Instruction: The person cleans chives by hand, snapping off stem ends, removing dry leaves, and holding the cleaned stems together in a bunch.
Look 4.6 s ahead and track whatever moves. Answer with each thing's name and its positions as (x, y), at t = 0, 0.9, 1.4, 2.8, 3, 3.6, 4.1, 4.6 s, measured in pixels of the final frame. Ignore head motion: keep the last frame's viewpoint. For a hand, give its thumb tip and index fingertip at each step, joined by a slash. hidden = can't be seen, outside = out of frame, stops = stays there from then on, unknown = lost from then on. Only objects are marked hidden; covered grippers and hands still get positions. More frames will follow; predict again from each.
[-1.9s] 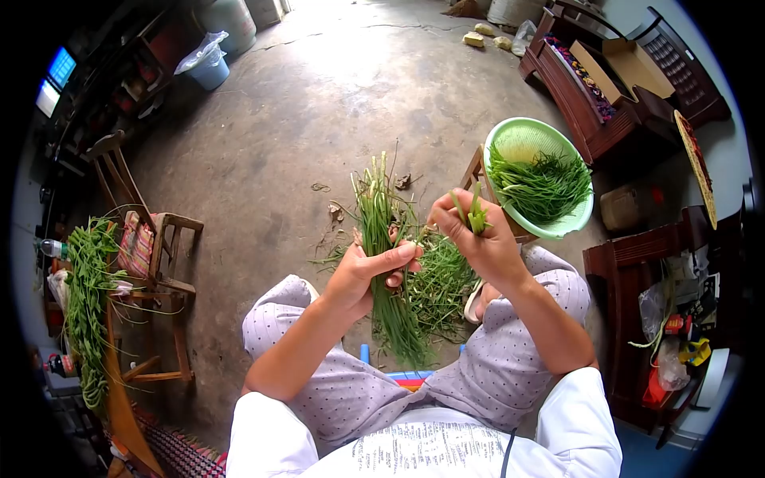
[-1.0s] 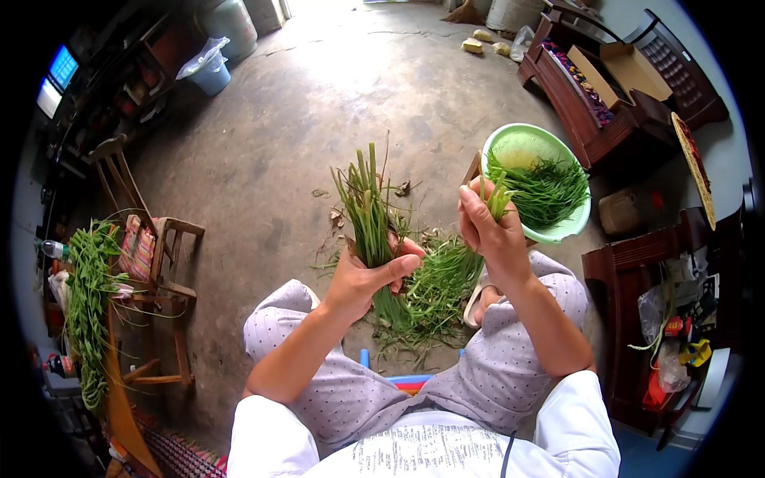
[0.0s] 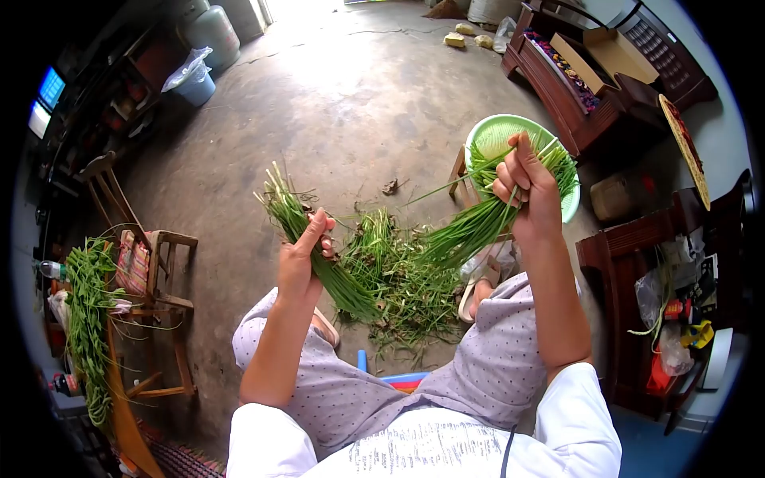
bunch of chives with ragged ends: (311, 245) (363, 245) (374, 243) (361, 245) (352, 241) (353, 250) stops
bunch of trimmed chive stems: (500, 209) (464, 220) (445, 221) (437, 235) (434, 229) (460, 216) (444, 231) (446, 225)
left hand: (318, 214)/(319, 219) (378, 252)/(385, 240) (399, 255)/(398, 252) (399, 246)/(392, 237) (389, 242)/(384, 234) (379, 252)/(381, 245) (384, 254)/(387, 249) (378, 250)/(385, 258)
right hand: (529, 137)/(509, 145) (452, 179)/(443, 194) (403, 213)/(403, 214) (401, 213)/(405, 220) (397, 229)/(403, 230) (426, 213)/(438, 201) (400, 234)/(404, 233) (403, 232)/(401, 230)

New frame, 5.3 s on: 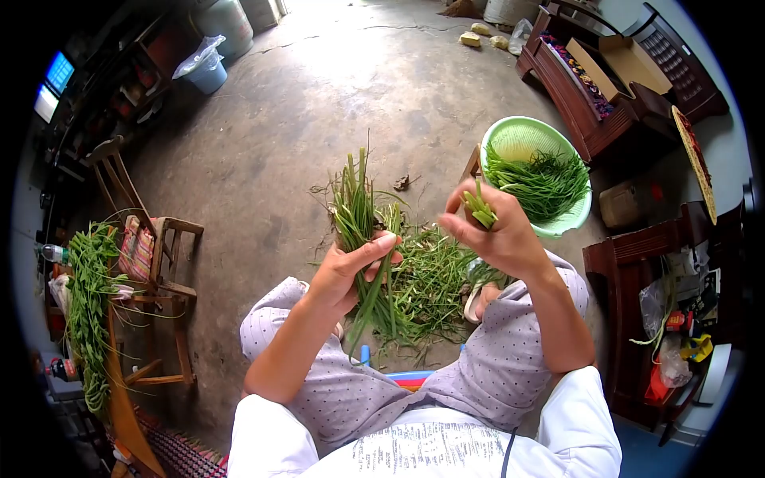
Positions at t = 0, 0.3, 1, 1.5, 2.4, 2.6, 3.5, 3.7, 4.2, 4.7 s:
bunch of chives with ragged ends: (357, 239) (363, 241) (387, 237) (382, 243) (369, 241) stops
bunch of trimmed chive stems: (482, 217) (484, 221) (446, 238) (461, 227) (455, 226) (480, 215) (472, 217) (474, 214) (485, 219) (486, 222)
left hand: (388, 236)/(392, 239) (395, 243)/(396, 240) (417, 247)/(413, 239) (393, 223)/(401, 228) (409, 245)/(394, 240) (407, 244)/(393, 242) (403, 244)/(394, 238) (403, 245)/(391, 235) (401, 241)/(391, 234) (400, 239)/(388, 232)
right hand: (445, 216)/(450, 214) (437, 220)/(429, 214) (402, 239)/(412, 230) (420, 214)/(418, 216) (419, 230)/(427, 232) (440, 205)/(443, 205) (431, 216)/(429, 217) (443, 206)/(443, 199) (443, 207)/(438, 202) (446, 199)/(435, 203)

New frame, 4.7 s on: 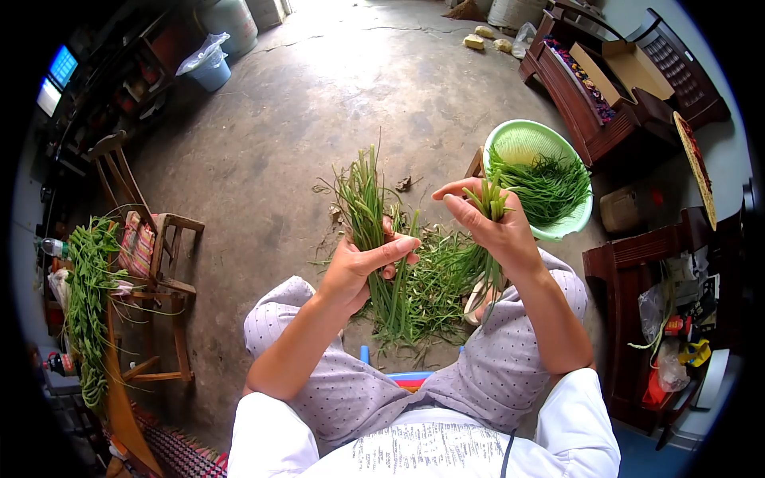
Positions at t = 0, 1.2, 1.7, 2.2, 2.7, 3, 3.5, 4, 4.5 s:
bunch of chives with ragged ends: (372, 240) (385, 243) (347, 246) (374, 237) (394, 240) (389, 238) (341, 250) (377, 236) (371, 238)
bunch of trimmed chive stems: (490, 223) (478, 223) (520, 213) (494, 217) (459, 224) (465, 224) (522, 212) (459, 237) (461, 237)
left hand: (405, 239)/(393, 232) (416, 243)/(412, 243) (358, 217)/(360, 224) (398, 236)/(399, 224) (419, 245)/(418, 234) (409, 235)/(417, 237) (337, 206)/(346, 219) (419, 235)/(407, 237) (408, 234)/(394, 230)
right hand: (452, 201)/(441, 204) (442, 197)/(437, 198) (545, 147)/(520, 146) (477, 173)/(468, 198) (431, 201)/(430, 214) (427, 204)/(425, 208) (530, 154)/(527, 157) (433, 208)/(436, 217) (429, 214)/(419, 218)

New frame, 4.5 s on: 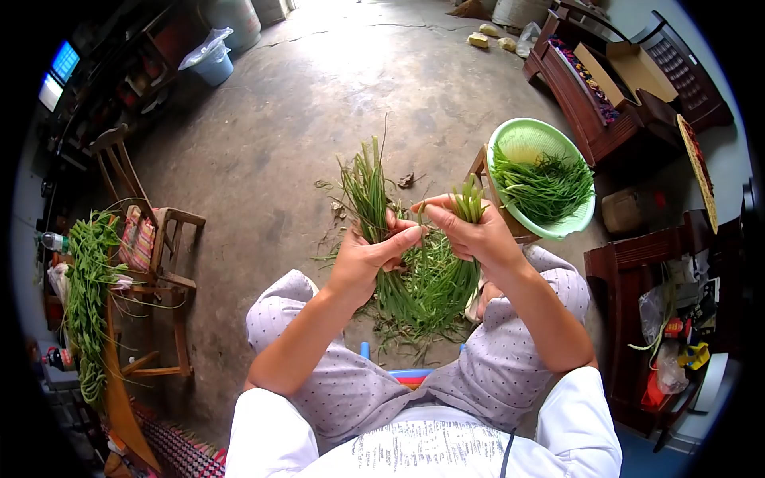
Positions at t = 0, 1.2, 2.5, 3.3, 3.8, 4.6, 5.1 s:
bunch of trimmed chive stems: (466, 233) (496, 217) (424, 237) (449, 241) (457, 235) (471, 233) (474, 230)
left hand: (413, 229)/(398, 225) (417, 244)/(406, 240) (362, 197)/(400, 214) (371, 202)/(378, 216) (403, 223)/(402, 225) (414, 231)/(417, 226) (414, 228)/(416, 225)
right hand: (434, 209)/(424, 213) (456, 199)/(455, 203) (393, 236)/(396, 228) (415, 227)/(409, 223) (419, 232)/(416, 226) (438, 213)/(436, 213) (435, 207)/(424, 212)

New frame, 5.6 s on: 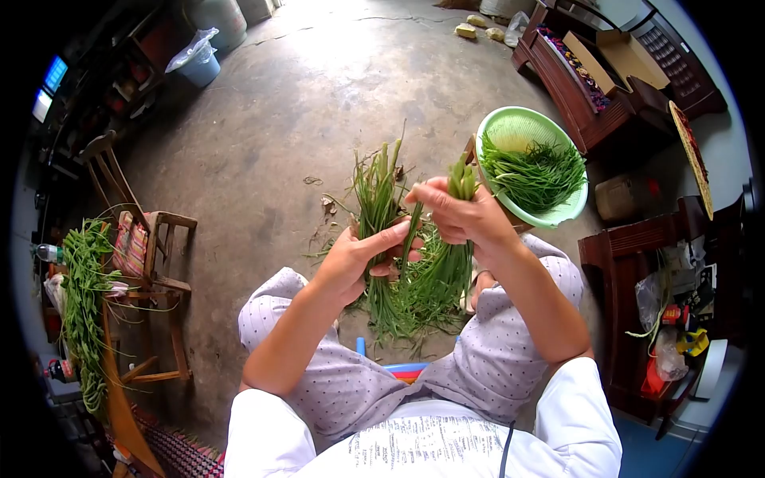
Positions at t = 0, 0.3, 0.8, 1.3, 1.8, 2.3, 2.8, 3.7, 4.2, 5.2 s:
bunch of chives with ragged ends: (377, 229) (362, 241) (387, 230) (404, 229) (409, 225) (410, 229) (393, 232) (378, 232) (385, 227) (353, 218)
bunch of trimmed chive stems: (458, 223) (487, 210) (483, 212) (483, 204) (487, 198) (495, 194) (506, 185) (479, 211) (456, 204) (472, 212)
left hand: (402, 223)/(408, 220) (377, 214)/(393, 210) (424, 248)/(422, 239) (434, 246)/(428, 239) (439, 236)/(432, 230) (450, 236)/(445, 232) (428, 229)/(421, 220) (384, 232)/(414, 219) (398, 239)/(419, 232) (389, 216)/(390, 207)
right hand: (424, 187)/(412, 201) (507, 126)/(480, 129) (497, 127)/(476, 130) (492, 124)/(472, 129) (494, 122)/(475, 126) (509, 119)/(492, 122) (547, 110)/(520, 107) (483, 150)/(466, 164) (410, 202)/(408, 206) (428, 196)/(431, 201)

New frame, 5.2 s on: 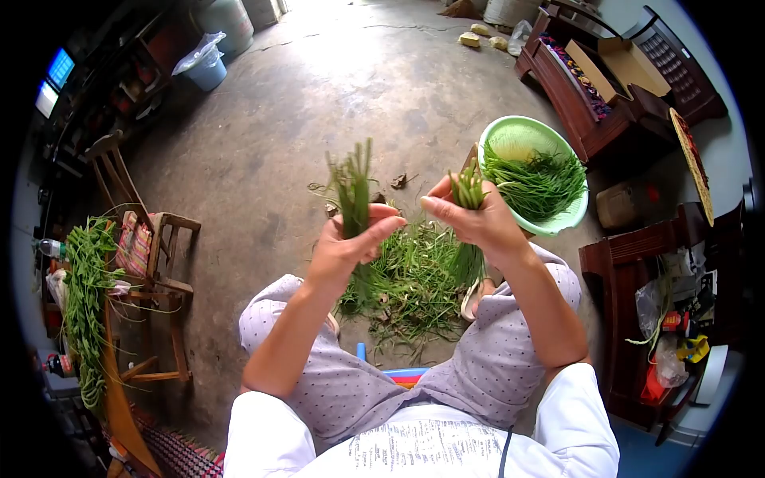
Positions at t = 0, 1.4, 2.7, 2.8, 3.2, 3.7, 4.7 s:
bunch of chives with ragged ends: (355, 223) (340, 223) (367, 231) stops
bunch of trimmed chive stems: (470, 219) (463, 221) (460, 218) (460, 218) (457, 221) (457, 222) (446, 233)
left hand: (389, 222)/(391, 213) (376, 208)/(372, 199) (402, 234)/(404, 231) (400, 234)/(402, 231) (404, 238)/(404, 235) (402, 236)/(403, 235) (398, 237)/(390, 230)
right hand: (428, 203)/(431, 208) (419, 216)/(426, 223) (419, 218)/(420, 218) (419, 218)/(419, 215) (416, 223)/(417, 217) (423, 220)/(421, 214) (406, 226)/(398, 231)

